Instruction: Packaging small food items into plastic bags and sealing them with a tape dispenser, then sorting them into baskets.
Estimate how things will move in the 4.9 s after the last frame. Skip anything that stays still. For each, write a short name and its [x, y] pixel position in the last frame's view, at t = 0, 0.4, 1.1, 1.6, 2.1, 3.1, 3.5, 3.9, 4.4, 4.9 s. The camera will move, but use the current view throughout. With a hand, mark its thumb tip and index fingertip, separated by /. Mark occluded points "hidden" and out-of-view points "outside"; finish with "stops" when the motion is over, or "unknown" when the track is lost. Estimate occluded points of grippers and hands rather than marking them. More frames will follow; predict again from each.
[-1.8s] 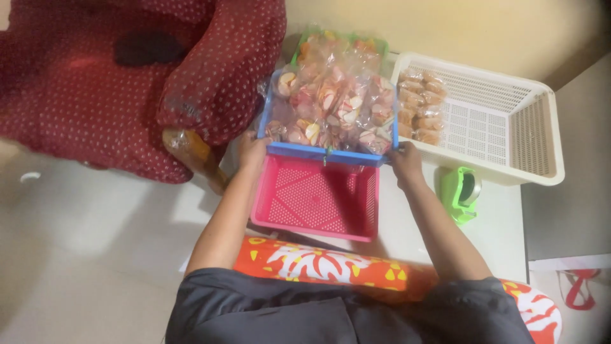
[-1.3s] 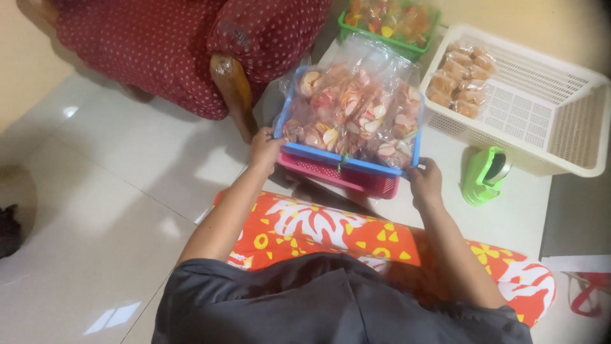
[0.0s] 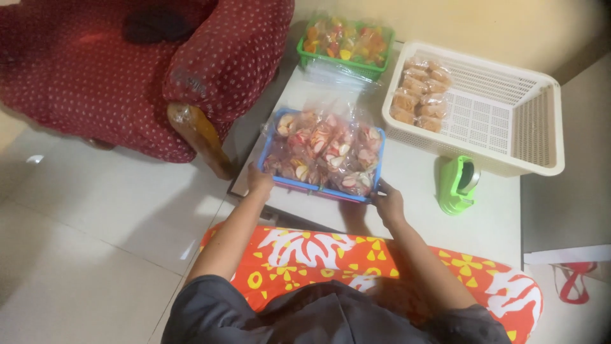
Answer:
blue plastic basket of snack bags: [322, 153] [319, 126] [320, 118] stops
pink plastic basket: [320, 193] [315, 166] [306, 152] stops
small clear bag of red-edged crackers: [358, 181] [346, 155] [347, 148] [355, 141] [347, 142] [404, 175] [401, 184] stops
left hand: [272, 169]/[255, 162] [281, 135]/[255, 137] [301, 110]/[268, 108] [359, 140]/[359, 131] [347, 143]/[345, 129] [408, 170]/[418, 151] [396, 181]/[401, 165] [391, 173]/[394, 171] [399, 184]/[402, 171] [396, 183]/[402, 166]
right hand: [372, 196]/[380, 179] [361, 167]/[371, 153] [361, 164]/[371, 151] [423, 169]/[422, 157] [433, 167]/[432, 156] [411, 181]/[413, 168] [417, 182]/[419, 177] [426, 179]/[428, 175] [420, 183]/[424, 179] [426, 178]/[425, 170]

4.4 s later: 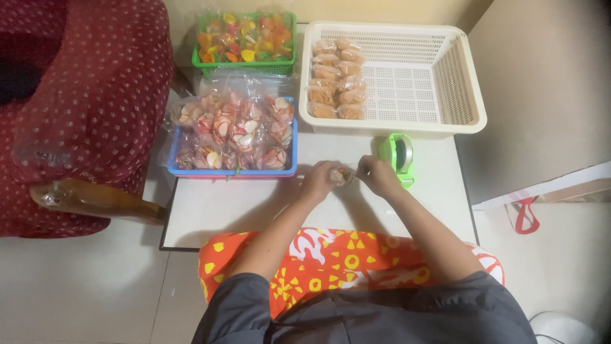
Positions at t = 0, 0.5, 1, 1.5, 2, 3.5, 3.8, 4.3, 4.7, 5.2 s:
left hand: [337, 183]/[337, 168] [335, 181]/[336, 163] [342, 186]/[339, 167] [340, 183]/[344, 171] [331, 172]/[332, 171] [331, 176]/[331, 173] [335, 175]/[334, 172] [329, 175]/[329, 172] [327, 189]/[327, 182] [326, 187]/[326, 183]
right hand: [358, 174]/[361, 169] [360, 170]/[357, 163] [356, 174]/[356, 171] [361, 176]/[362, 173] [368, 174]/[368, 172] [353, 175]/[355, 167] [357, 168]/[357, 167] [359, 171]/[360, 170] [361, 183]/[359, 180] [362, 186]/[360, 183]

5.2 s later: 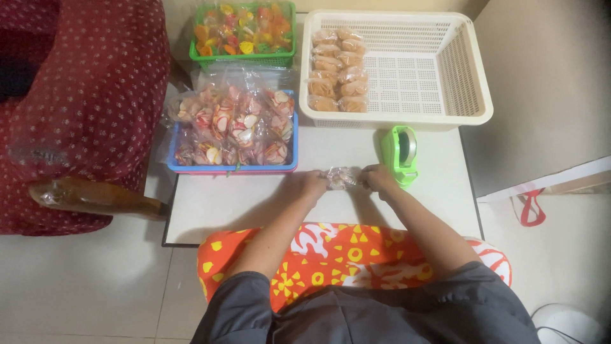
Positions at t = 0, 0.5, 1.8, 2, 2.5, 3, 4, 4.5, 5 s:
small clear bag of red-edged crackers: [342, 178] [342, 176] [342, 182] [342, 183] [345, 182] [345, 182] [345, 188] stops
left hand: [324, 180]/[324, 177] [329, 172]/[325, 166] [335, 175]/[334, 168] [337, 176]/[338, 172] [341, 185]/[341, 176] [339, 182]/[340, 175] [345, 180]/[345, 177] stops
right hand: [361, 179]/[359, 176] [363, 170]/[361, 168] [353, 172]/[353, 171] [354, 173]/[352, 171] [353, 174]/[353, 172] [352, 184]/[351, 154] [352, 181]/[351, 169] [354, 175]/[355, 169] [352, 169]/[352, 169]

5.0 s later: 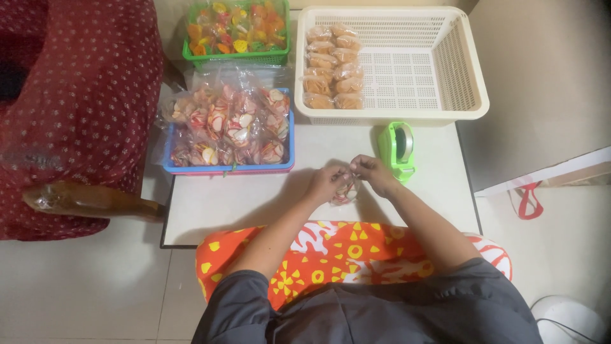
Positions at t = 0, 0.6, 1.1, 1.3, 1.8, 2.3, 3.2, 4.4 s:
small clear bag of red-edged crackers: [345, 188] [339, 188] [340, 186] [342, 177] [340, 184] [340, 176] [340, 173] [349, 181]
left hand: [347, 177]/[346, 173] [344, 175]/[345, 171] [346, 174]/[346, 173] [343, 174]/[344, 162] [342, 173]/[338, 163] [340, 173]/[342, 168] [347, 178]/[339, 166] [347, 180]/[349, 178]
right hand: [350, 167]/[350, 167] [349, 175]/[350, 169] [349, 182]/[346, 164] [351, 175]/[349, 160] [351, 171]/[350, 163] [349, 175]/[349, 167] [351, 172]/[351, 172] [353, 183]/[355, 156]

